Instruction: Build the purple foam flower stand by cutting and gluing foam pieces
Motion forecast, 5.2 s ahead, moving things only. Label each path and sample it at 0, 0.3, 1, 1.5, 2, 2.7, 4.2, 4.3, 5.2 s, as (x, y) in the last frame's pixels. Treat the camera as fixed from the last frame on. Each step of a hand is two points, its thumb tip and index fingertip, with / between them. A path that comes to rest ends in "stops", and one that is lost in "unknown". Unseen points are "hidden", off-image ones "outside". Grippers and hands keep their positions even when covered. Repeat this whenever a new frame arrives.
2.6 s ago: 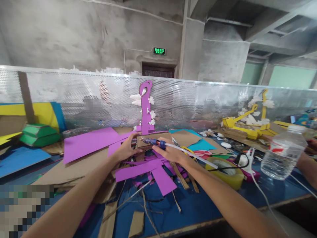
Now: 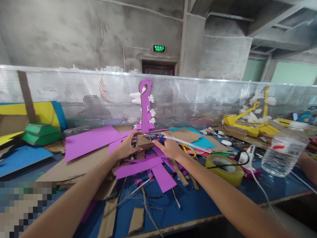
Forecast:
blue hot glue gun: (158, 138) (158, 138) (163, 137) (162, 137) (162, 136) (165, 137) (170, 134) stops
right hand: (154, 141)/(156, 142) (153, 141)/(158, 141) (159, 140)/(161, 145) (157, 139)/(159, 140) (158, 138)/(161, 140) (160, 140)/(164, 146) (165, 136)/(168, 140) (166, 135)/(169, 140) (165, 134)/(167, 137)

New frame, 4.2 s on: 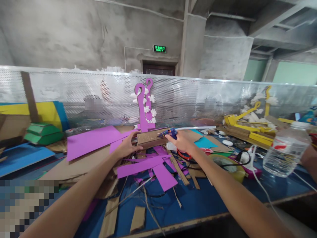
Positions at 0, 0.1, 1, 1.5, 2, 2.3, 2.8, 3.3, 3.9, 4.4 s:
blue hot glue gun: (170, 134) (171, 133) (170, 132) (171, 132) (170, 132) (174, 131) (172, 131) (177, 129) stops
right hand: (166, 135)/(169, 139) (167, 135)/(170, 140) (166, 134)/(167, 137) (167, 134)/(169, 138) (165, 134)/(168, 139) (169, 131)/(171, 136) (168, 133)/(171, 137) (171, 130)/(174, 134) (173, 129)/(176, 133) (174, 129)/(178, 134)

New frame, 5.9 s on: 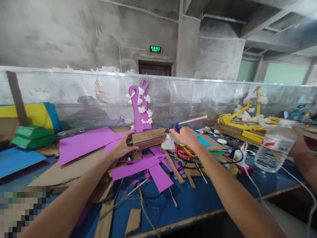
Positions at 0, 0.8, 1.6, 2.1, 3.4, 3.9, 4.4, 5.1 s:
cardboard stand base with purple foam hook: (147, 138) (147, 138) (147, 137) (138, 128) (142, 132) stops
blue hot glue gun: (175, 128) (168, 132) (171, 131) (173, 131) (169, 139) (168, 141) (170, 142) hidden
purple foam strip: (136, 167) (136, 167) (136, 167) (136, 167) (136, 167) (136, 167) (135, 167) (141, 149)
left hand: (138, 147)/(136, 132) (139, 147)/(137, 132) (139, 146)/(136, 131) (132, 138)/(127, 129) (136, 140)/(131, 131) (136, 142)/(131, 132) stops
right hand: (171, 130)/(176, 133) (163, 133)/(167, 137) (166, 125)/(165, 134) (167, 138)/(168, 136) (171, 150)/(174, 148) (171, 146)/(173, 145) (148, 169)/(144, 156) (152, 153)/(145, 147)

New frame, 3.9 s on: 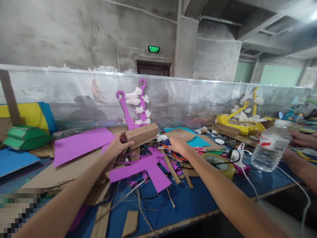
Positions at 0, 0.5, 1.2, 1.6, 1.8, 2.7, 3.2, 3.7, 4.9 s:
cardboard stand base with purple foam hook: (141, 134) (142, 135) (142, 133) (144, 133) (144, 133) (144, 132) stops
purple foam strip: (133, 169) (133, 169) (138, 150) (148, 136) (148, 136) (147, 136) (148, 134) (149, 134) (146, 133)
left hand: (134, 143)/(129, 132) (135, 143)/(130, 133) (134, 145)/(130, 131) (135, 147)/(133, 131) (135, 147)/(133, 131) (137, 147)/(134, 130) (135, 146)/(132, 130) (136, 147)/(133, 129) (130, 134)/(130, 124)
right hand: (169, 147)/(171, 145) (146, 170)/(142, 157) (149, 154)/(142, 148) (160, 138)/(152, 135) (158, 138)/(151, 135) (158, 138)/(150, 136) (163, 130)/(165, 123) (162, 133)/(165, 125) (164, 130)/(163, 125)

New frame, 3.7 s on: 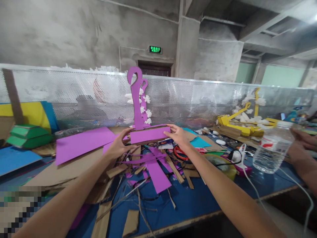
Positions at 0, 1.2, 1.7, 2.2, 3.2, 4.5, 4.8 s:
cardboard stand base with purple foam hook: (147, 130) (146, 130) (146, 129) (145, 129) (145, 130) (143, 134) (134, 127)
purple foam strip: (150, 134) (147, 133) (148, 133) (148, 133) (149, 134) (144, 127) (134, 121)
left hand: (137, 146)/(134, 129) (131, 134)/(131, 124) (129, 133)/(130, 125) unknown
right hand: (163, 133)/(166, 125) (165, 130)/(164, 125) (165, 130)/(165, 125) (166, 130)/(166, 126) (165, 131)/(166, 125) (169, 125)/(170, 124) (175, 130)/(171, 123)

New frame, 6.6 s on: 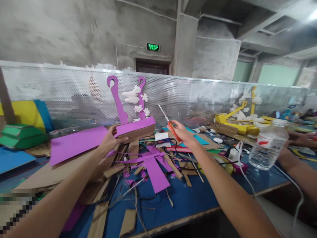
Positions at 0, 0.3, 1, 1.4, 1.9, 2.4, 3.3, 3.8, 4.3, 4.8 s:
red and yellow scissors: (171, 128) (170, 129) (167, 134) stops

